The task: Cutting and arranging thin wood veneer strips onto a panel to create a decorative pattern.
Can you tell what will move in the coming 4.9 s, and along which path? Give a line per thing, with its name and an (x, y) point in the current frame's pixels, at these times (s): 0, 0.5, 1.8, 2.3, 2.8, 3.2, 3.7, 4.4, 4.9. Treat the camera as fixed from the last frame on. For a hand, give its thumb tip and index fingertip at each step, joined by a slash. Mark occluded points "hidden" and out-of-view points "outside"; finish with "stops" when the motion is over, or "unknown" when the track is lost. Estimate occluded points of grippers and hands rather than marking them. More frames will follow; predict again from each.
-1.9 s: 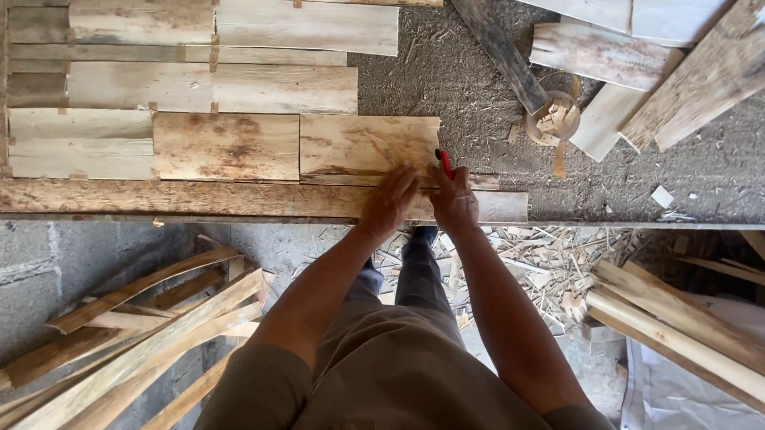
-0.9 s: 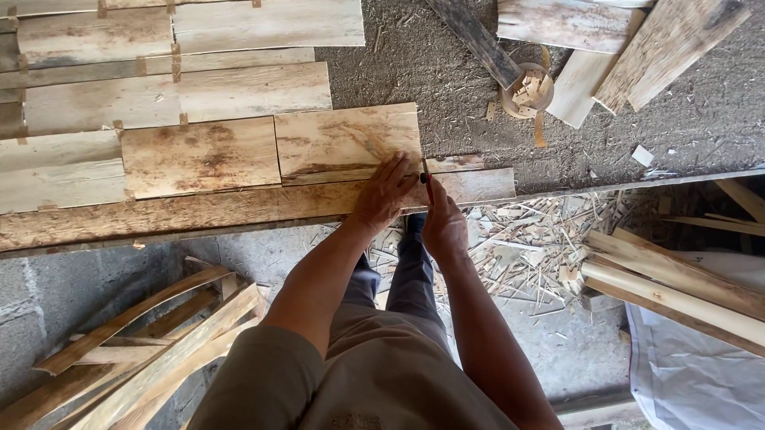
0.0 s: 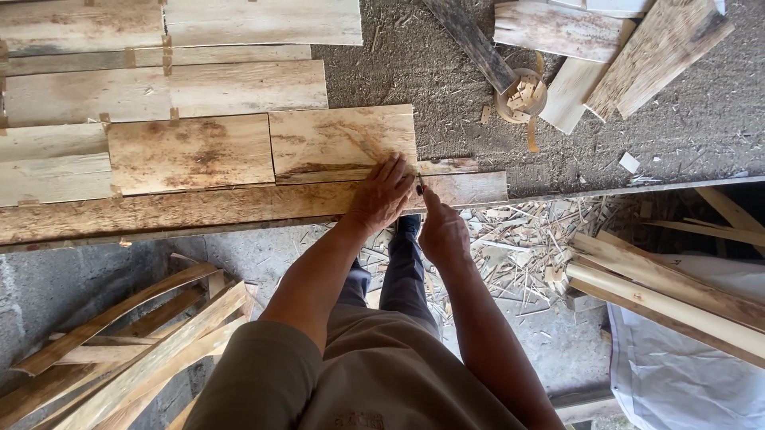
red utility knife: (421, 189) (430, 182) (426, 182) (420, 181) (425, 190) (489, 139) (499, 143) stops
short veneer offcut: (448, 166) (448, 166) (448, 166) (448, 166) (448, 166) (448, 166) (450, 162) (450, 165) (573, 136)
right hand: (432, 214)/(428, 187) (440, 199)/(438, 178) (436, 198)/(434, 174) (430, 197)/(425, 177) (437, 206)/(431, 183) (497, 163)/(498, 134) (480, 165)/(485, 151) (476, 166)/(477, 170) (568, 168)/(556, 180)

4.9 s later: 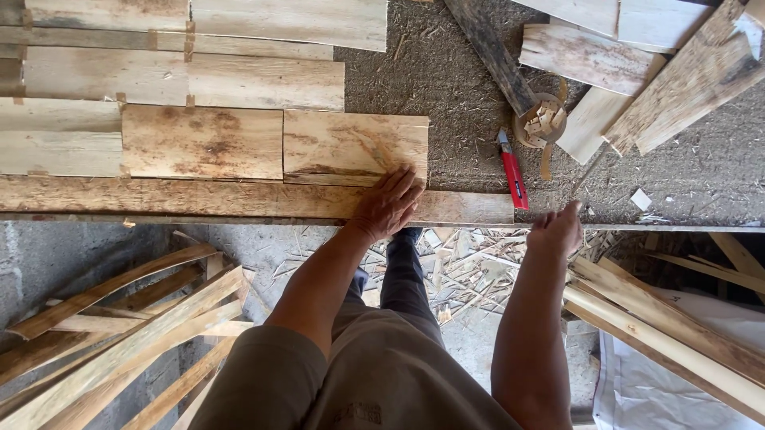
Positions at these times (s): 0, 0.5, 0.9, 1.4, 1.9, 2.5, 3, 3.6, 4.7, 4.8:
red utility knife: (513, 171) (513, 171) (513, 171) (513, 171) (513, 171) (513, 171) (513, 171) (513, 171) (469, 153) (435, 154)
long narrow veneer strip: (354, 180) (354, 180) (354, 180) (362, 184) (364, 182) (365, 183) (364, 183) (295, 189) stops
short veneer offcut: (587, 174) (599, 184) stops
left hand: (414, 207)/(421, 183) (414, 206)/(414, 184) (416, 216)/(406, 184) (366, 202)/(343, 184) (371, 203)/(349, 181) (376, 198)/(358, 173) (373, 191)/(350, 161) (373, 176)/(367, 159) stops
right hand: (577, 202)/(563, 212) (420, 202)/(418, 164) (419, 203)/(415, 168) (418, 200)/(416, 165) (421, 199)/(420, 165) (425, 199)/(423, 167) (421, 198)/(420, 162) (427, 199)/(422, 161) (481, 160)/(484, 155) (444, 157)/(440, 148)

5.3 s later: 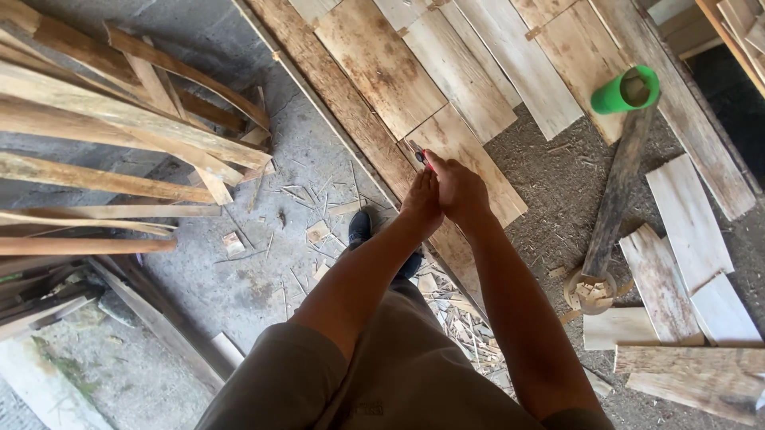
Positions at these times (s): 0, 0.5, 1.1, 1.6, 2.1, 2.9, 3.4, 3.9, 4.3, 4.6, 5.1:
red utility knife: (426, 161) (414, 154) (408, 153) (411, 157) (413, 161) (416, 165) (415, 161) (418, 164) (421, 167) (427, 175) (432, 173)
left hand: (438, 203)/(440, 176) (440, 202)/(440, 175) (438, 205)/(442, 181) (421, 190)/(431, 172) (443, 207)/(445, 179) (442, 206)/(443, 177) (449, 206)/(450, 182) (434, 195)/(441, 183) (450, 215)/(460, 188) (453, 213)/(450, 188) (452, 209)/(451, 189)
right hand: (441, 175)/(429, 148) (432, 171)/(420, 143) (429, 166)/(415, 144) (434, 172)/(419, 148) (438, 171)/(422, 151) (441, 173)/(427, 154) (438, 165)/(423, 149) (438, 171)/(426, 152) (441, 179)/(429, 158) stops

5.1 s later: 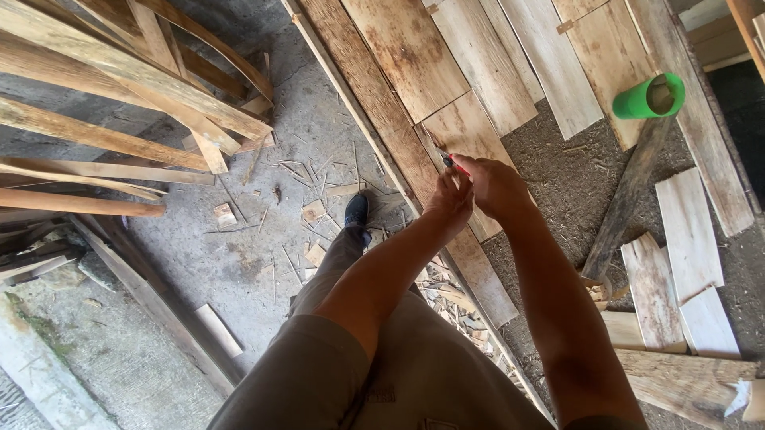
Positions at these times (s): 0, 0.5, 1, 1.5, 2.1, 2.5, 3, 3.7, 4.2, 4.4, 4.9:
red utility knife: (455, 166) (443, 149) (439, 146) (437, 143) (436, 146) (438, 152) (444, 161) (443, 161) (448, 167) (453, 171) (454, 171)
right hand: (473, 170)/(456, 152) (470, 168)/(451, 141) (462, 164)/(447, 138) (460, 161)/(446, 136) (460, 161)/(444, 137) (462, 172)/(445, 144) (465, 173)/(451, 152) (464, 174)/(452, 151) (470, 182)/(456, 159) (468, 189)/(458, 163) (468, 178)/(462, 164)

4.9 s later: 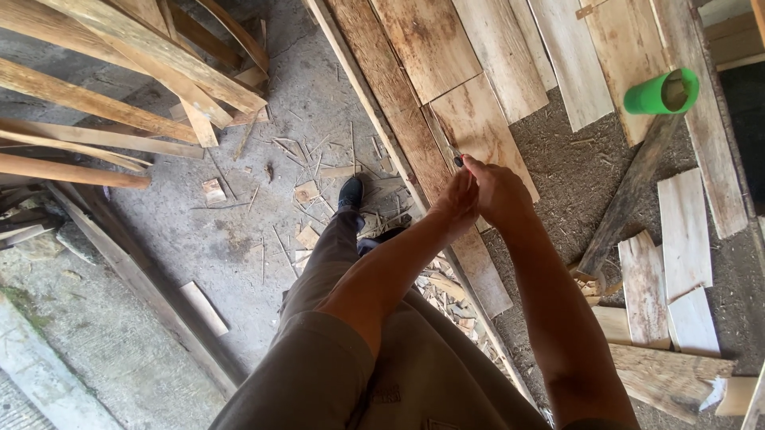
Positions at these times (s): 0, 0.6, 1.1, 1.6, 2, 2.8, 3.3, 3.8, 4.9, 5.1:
red utility knife: (461, 164) (462, 166) (463, 171) (467, 176) (468, 179) (476, 183) (475, 185) (481, 190) (495, 215) (496, 216)
left hand: (462, 214)/(474, 191) (464, 217)/(470, 192) (467, 215)/(481, 187) (467, 214)/(475, 190) (465, 211)/(470, 193) (451, 184)/(462, 138) (445, 182)/(460, 138) (443, 183)/(457, 135) (441, 181)/(458, 128) (440, 182)/(458, 128)
right hand: (476, 171)/(470, 156) (476, 182)/(471, 159) (476, 188)/(472, 164) (490, 199)/(475, 171) (490, 200)/(479, 175) (491, 208)/(481, 178) (493, 206)/(477, 173) (500, 214)/(485, 179) (517, 234)/(500, 207) (516, 236)/(501, 209)

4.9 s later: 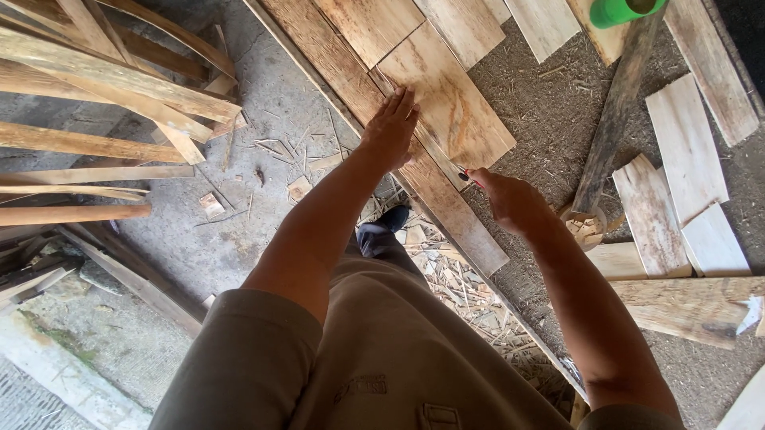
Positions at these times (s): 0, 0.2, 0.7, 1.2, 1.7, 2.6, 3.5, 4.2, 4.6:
red utility knife: (471, 182) (473, 183) (481, 189) (492, 204) (515, 228) hidden (509, 230) stops
wide veneer sheet with orange streaks: (447, 100) (447, 100) (447, 100) (447, 100) (447, 100) (440, 99) (493, 67) (496, 73) (496, 73)
left hand: (412, 159)/(417, 101) (411, 160)/(416, 101) (412, 159)/(418, 102) (412, 156)/(419, 100) (414, 157)/(421, 100) (401, 156)/(418, 132) stops
right hand: (496, 197)/(475, 173) (495, 199)/(476, 175) (507, 211)/(483, 183) (517, 226)/(493, 200) (519, 244)/(515, 226) (462, 176)/(501, 124) (532, 125)/(536, 120) (432, 134)/(434, 128) (420, 134)/(426, 133)

